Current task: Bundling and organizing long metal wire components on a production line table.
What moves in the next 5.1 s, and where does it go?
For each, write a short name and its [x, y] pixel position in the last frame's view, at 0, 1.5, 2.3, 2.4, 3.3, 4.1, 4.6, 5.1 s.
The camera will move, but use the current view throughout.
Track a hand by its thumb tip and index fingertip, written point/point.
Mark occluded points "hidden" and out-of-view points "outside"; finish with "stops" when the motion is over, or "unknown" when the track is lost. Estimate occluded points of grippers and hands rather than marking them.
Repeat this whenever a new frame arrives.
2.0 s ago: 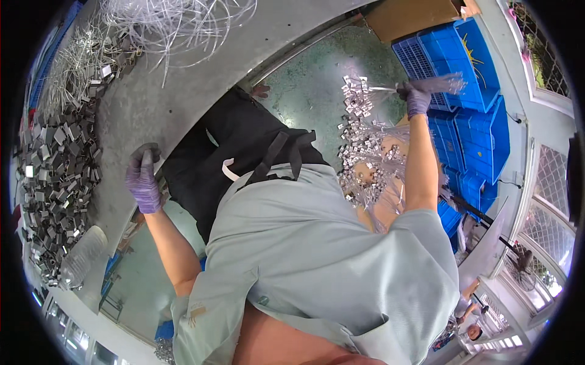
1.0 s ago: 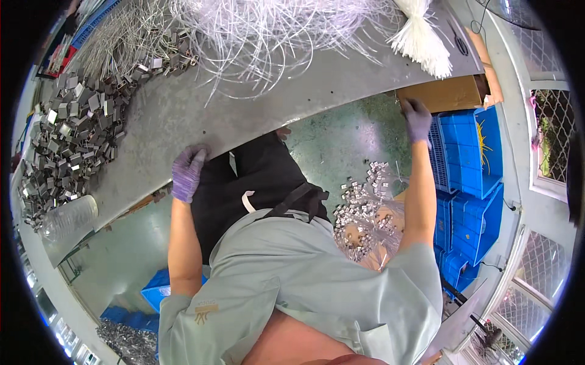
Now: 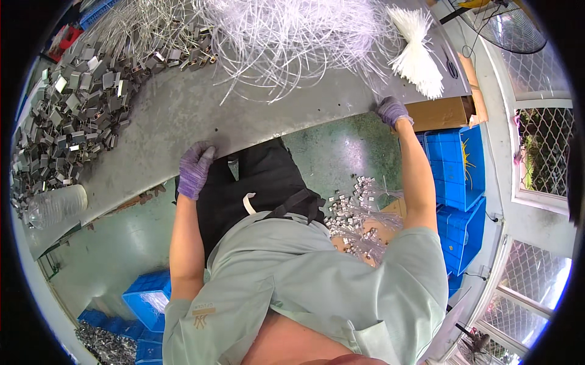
thin wire with metal end piece: hidden hidden hidden hidden [159, 90] [153, 147] [169, 142] [191, 139]
thin wire with metal end piece: hidden hidden hidden hidden [141, 98] [154, 112] [154, 112] hidden
clear plastic sleeve tubing: [377, 93] [435, 74] [331, 74] [329, 73] [283, 74] [216, 78] hidden hidden
left hand: [212, 149]/[213, 145] [217, 147]/[216, 146] [201, 67]/[201, 46] [199, 71]/[199, 54] [164, 118]/[158, 112] [161, 240]/[159, 229] [169, 242]/[167, 232] [181, 224]/[182, 209]
right hand: [380, 107]/[383, 106] [494, 121]/[489, 113] [316, 90]/[313, 91] [316, 91]/[315, 87] [288, 79]/[289, 82] [197, 99]/[196, 100] [207, 46]/[205, 45] [243, 21]/[232, 20]

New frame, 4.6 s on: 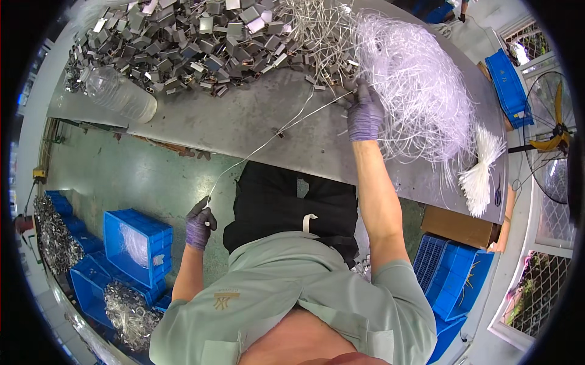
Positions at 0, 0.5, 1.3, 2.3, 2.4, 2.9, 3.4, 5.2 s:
thin wire with metal end piece: [279, 132] [300, 143] [300, 118] [306, 113] [309, 112] [306, 105] hidden [366, 68]
left hand: [208, 210]/[211, 199] [238, 204]/[245, 192] [274, 177]/[281, 159] [286, 172]/[291, 178] [287, 172]/[292, 181] [290, 164]/[294, 171] [293, 166]/[293, 163] [313, 110]/[310, 107]
right hand: [361, 84]/[355, 80] [392, 83]/[383, 75] [324, 92]/[318, 92] [316, 102]/[306, 103] [312, 104]/[304, 105] [295, 117]/[291, 123] [308, 114]/[304, 118] [329, 104]/[330, 109]

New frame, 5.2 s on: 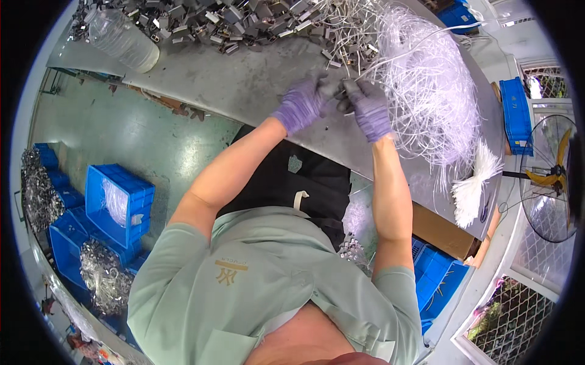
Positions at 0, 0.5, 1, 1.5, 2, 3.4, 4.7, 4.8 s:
thin wire with metal end piece: hidden [312, 68] [267, 110] [278, 105] [296, 102] [301, 100] hidden hidden
left hand: [330, 85]/[325, 82] [272, 110]/[271, 115] [193, 180]/[194, 194] [197, 170]/[197, 187] [224, 155]/[220, 173] [252, 112]/[263, 129] [292, 120]/[296, 108] [288, 119]/[292, 107]
right hand: [347, 83]/[345, 89] [326, 92]/[325, 89] [344, 63]/[340, 60] [354, 67]/[347, 66] [367, 52]/[361, 54] [290, 103]/[288, 108] [434, 181]/[438, 181] [434, 195]/[438, 194]

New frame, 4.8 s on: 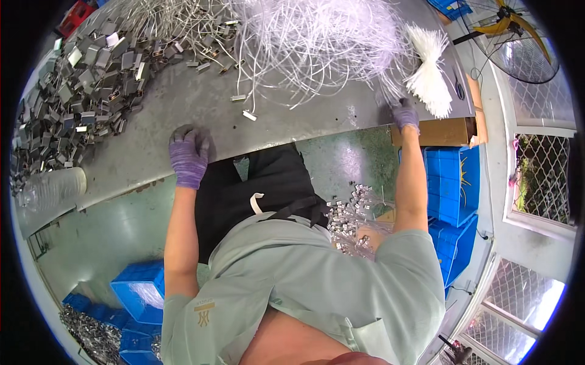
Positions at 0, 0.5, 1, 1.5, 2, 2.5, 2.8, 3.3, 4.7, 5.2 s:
thin wire with metal end piece: hidden hidden hidden [197, 59] [189, 126] [188, 138] [188, 135] [198, 120] [288, 66] hidden
clear plastic sleeve tubing: [391, 89] [380, 102] [344, 111] [313, 102] [230, 86] hidden hidden hidden hidden hidden
left hand: [203, 142]/[198, 130] [201, 130]/[193, 117] [204, 77]/[197, 61] [197, 93]/[193, 89] [182, 218]/[186, 218] [174, 249]/[176, 250] [169, 250]/[172, 249] [177, 228]/[181, 226] [213, 130]/[201, 115] [210, 147]/[203, 132]
right hand: [395, 105]/[399, 102] [382, 123]/[385, 124] [319, 155]/[314, 156] [294, 119]/[290, 122] [201, 112]/[199, 111] [214, 57]/[212, 56] [219, 55]/[217, 56] [201, 87]/[196, 89] [296, 57]/[302, 55] [401, 99]/[405, 97]

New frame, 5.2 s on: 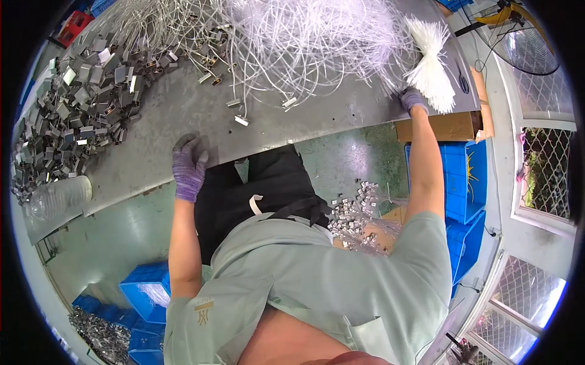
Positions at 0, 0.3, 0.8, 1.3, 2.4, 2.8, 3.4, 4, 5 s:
thin wire with metal end piece: hidden hidden hidden hidden [170, 103] [186, 145] [187, 146] [193, 148] [189, 135]
clear plastic sleeve tubing: hidden hidden [388, 94] [422, 115] [313, 77] [234, 67] [232, 57] hidden hidden
right hand: [399, 93]/[404, 91] [396, 106]/[400, 106] [393, 117]/[395, 117] [423, 175]/[423, 179] [305, 93]/[307, 95] [208, 100]/[211, 102] [209, 72]/[209, 71] [216, 71]/[212, 73] [185, 129]/[186, 132]

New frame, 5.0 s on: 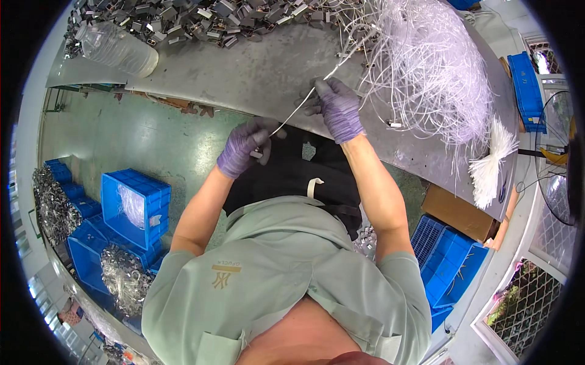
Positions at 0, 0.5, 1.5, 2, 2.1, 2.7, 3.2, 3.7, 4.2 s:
thin wire with metal end piece: [313, 89] [367, 56] hidden hidden hidden hidden hidden hidden hidden
thin wire with metal end piece: hidden hidden [279, 81] [278, 98] [279, 97] [281, 98] [286, 91] [294, 64] [298, 73]
left hand: [267, 133]/[278, 123] [332, 76]/[327, 65] [224, 151]/[225, 153] [202, 188]/[198, 193] [202, 187]/[198, 192] [200, 184]/[196, 189] [205, 181]/[202, 185] [229, 159]/[225, 167] [260, 160]/[255, 162]
right hand: [314, 82]/[308, 85] [340, 81]/[337, 84] [313, 72]/[308, 69] [322, 54]/[321, 53] [320, 56]/[318, 55] [317, 59]/[314, 60] [319, 54]/[314, 55] [285, 59]/[281, 63] [302, 59]/[300, 63]

